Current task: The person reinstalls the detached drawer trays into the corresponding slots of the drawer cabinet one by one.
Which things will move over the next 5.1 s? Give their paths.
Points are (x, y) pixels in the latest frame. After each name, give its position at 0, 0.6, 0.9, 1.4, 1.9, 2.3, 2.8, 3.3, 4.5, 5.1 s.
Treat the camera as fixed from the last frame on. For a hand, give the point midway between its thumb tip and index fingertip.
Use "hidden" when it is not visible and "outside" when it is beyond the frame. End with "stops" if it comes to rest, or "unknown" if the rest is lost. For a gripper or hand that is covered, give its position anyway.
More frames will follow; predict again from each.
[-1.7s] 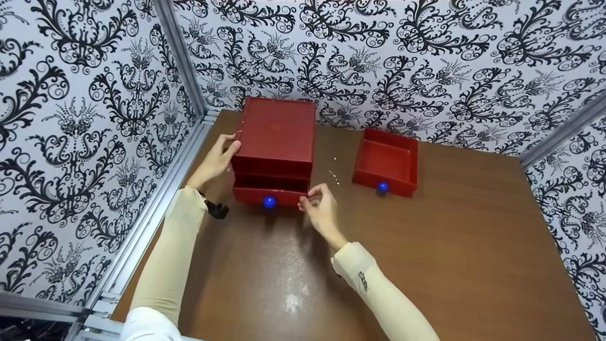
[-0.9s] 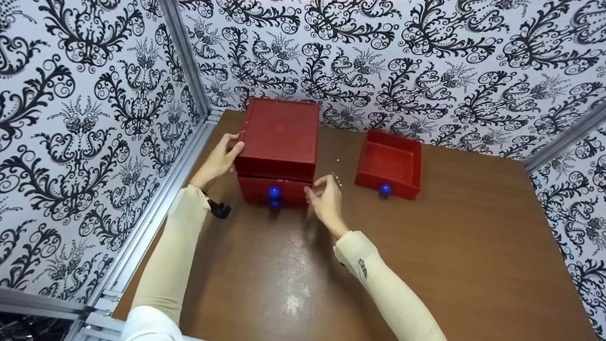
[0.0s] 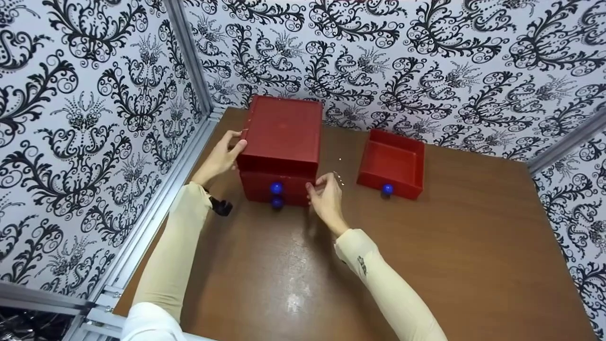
red drawer tray with blue knob: (392, 164) (392, 164) (392, 164) (392, 164) (390, 164) (391, 164) (390, 164) (390, 167) (392, 189) (386, 193)
right hand: (314, 187) (381, 190) (421, 192) (424, 193) (423, 192) (422, 192) (421, 192) (420, 198) (430, 231) (426, 239)

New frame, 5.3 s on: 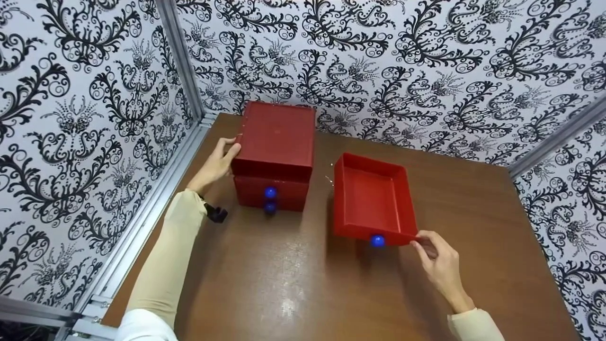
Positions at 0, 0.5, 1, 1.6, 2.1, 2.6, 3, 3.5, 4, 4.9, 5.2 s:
red drawer tray with blue knob: (374, 199) (370, 204) (362, 215) (343, 229) (323, 234) (308, 234) (301, 233) (296, 230) (291, 225) (280, 217) (277, 213)
right hand: (415, 244) (416, 251) (413, 261) (400, 267) (385, 262) (371, 257) (364, 255) (358, 252) (349, 250) (330, 250) (324, 250)

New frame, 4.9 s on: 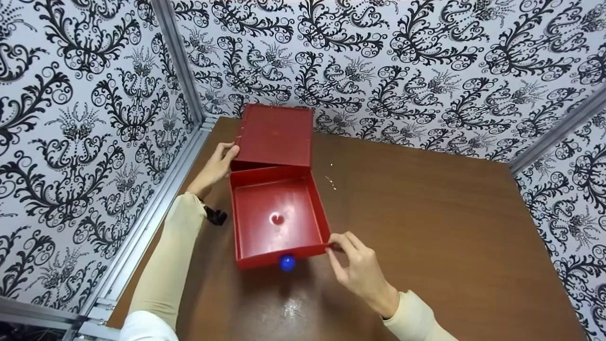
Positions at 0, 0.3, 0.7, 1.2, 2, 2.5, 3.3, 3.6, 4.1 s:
red drawer tray with blue knob: (279, 217) (276, 213) (271, 208) (268, 201) (267, 193) (267, 188) (269, 175) stops
right hand: (329, 248) (323, 248) (316, 244) (308, 233) (306, 212) (307, 197) (309, 172) stops

